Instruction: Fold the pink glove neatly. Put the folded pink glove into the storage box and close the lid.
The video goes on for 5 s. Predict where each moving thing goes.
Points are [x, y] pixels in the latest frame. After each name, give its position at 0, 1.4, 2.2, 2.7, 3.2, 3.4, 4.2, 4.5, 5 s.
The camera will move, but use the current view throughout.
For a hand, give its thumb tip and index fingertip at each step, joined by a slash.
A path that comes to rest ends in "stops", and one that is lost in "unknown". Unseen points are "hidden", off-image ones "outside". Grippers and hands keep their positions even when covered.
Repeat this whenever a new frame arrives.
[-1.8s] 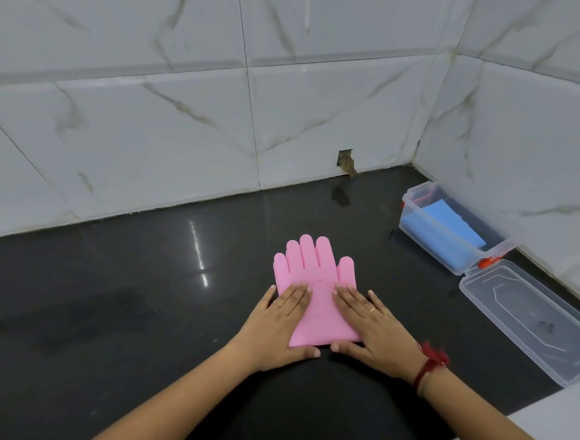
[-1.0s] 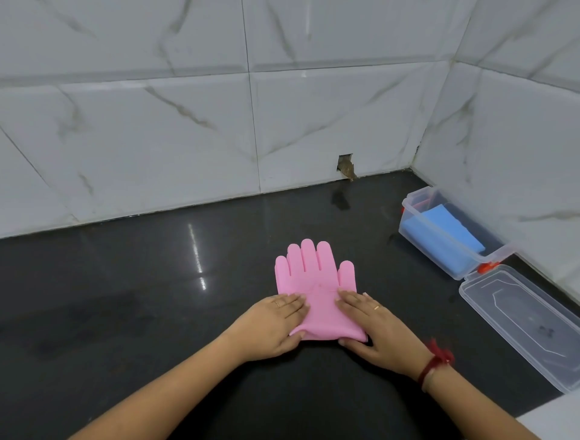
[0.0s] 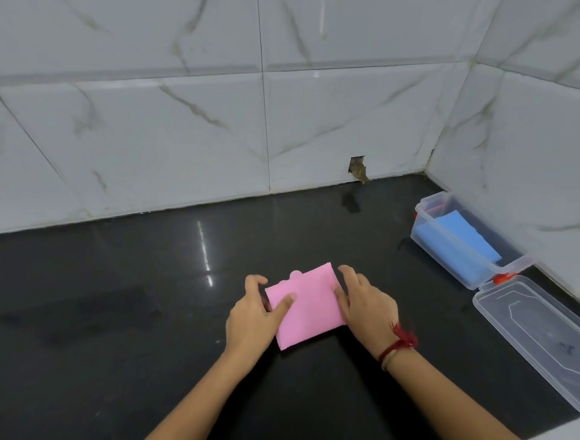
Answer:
pink rubber glove: [307, 305] [304, 297] [306, 316] [308, 326] [306, 324] [308, 326] [326, 328] [364, 302] [482, 209]
left hand: [291, 295]/[268, 283] [305, 312]/[312, 277] [309, 338]/[313, 313] [289, 351]/[288, 333] [256, 316]/[287, 348] [260, 287]/[284, 322] [320, 313]/[318, 292] [358, 271]/[361, 268] [479, 182]/[477, 181]
right hand: [337, 282]/[341, 271] [351, 337]/[340, 334] [326, 290]/[318, 318] [320, 315]/[315, 322] [321, 316]/[318, 323] [323, 317]/[320, 323] [340, 325]/[337, 315] [380, 315]/[379, 293] [509, 220]/[504, 211]

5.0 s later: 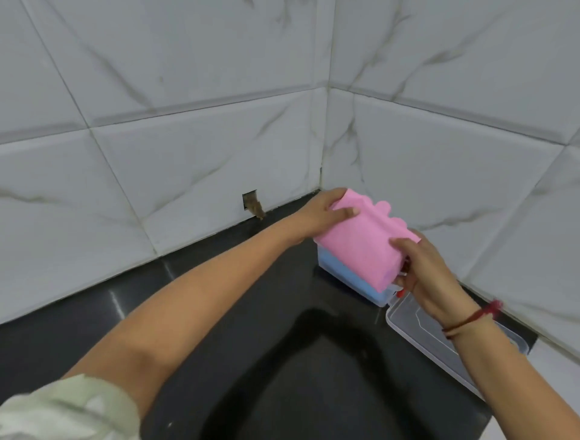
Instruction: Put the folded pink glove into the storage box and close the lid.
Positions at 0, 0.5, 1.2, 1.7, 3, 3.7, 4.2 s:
pink rubber glove: [365, 238] [363, 248] [357, 257] [351, 256] [353, 249] stops
clear plastic lid: [444, 338] [444, 338] [444, 338] [444, 338] [440, 356] [350, 302] [357, 253]
left hand: [357, 208]/[356, 206] [359, 225]/[345, 224] [361, 244]/[361, 237] [345, 253]/[351, 243] [386, 384]/[392, 313] [307, 276]/[297, 273] [319, 257]/[316, 255]
right hand: [391, 240]/[385, 232] [396, 249]/[384, 247] [366, 258]/[359, 245] [352, 254]/[351, 245] [415, 376]/[416, 375] [382, 300]/[382, 294] [376, 223]/[373, 219]

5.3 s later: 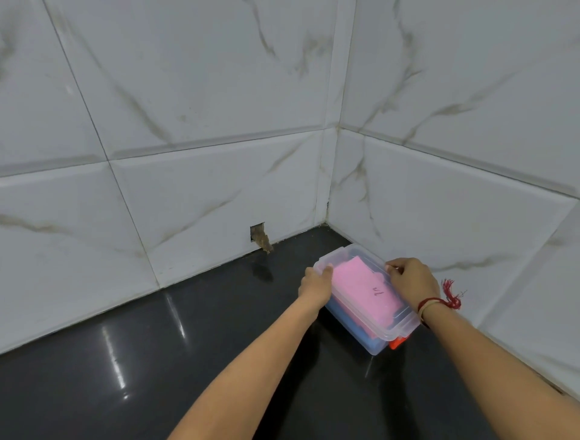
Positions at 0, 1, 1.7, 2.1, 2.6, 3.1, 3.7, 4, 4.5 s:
left hand: [327, 264]/[313, 271] [325, 258]/[328, 254] [390, 318]/[384, 303] [379, 340]/[383, 300] [403, 360]/[379, 313] [409, 346]/[381, 307] [401, 346]/[376, 314] [404, 349]/[381, 321] [348, 300]/[321, 261]
right hand: [390, 266]/[385, 265] [389, 264]/[386, 262] [389, 265]/[384, 263] [396, 273]/[391, 274] [431, 308]/[420, 316] [430, 316]/[417, 297] [427, 316]/[414, 305] [401, 293]/[403, 299] [363, 290]/[375, 263]

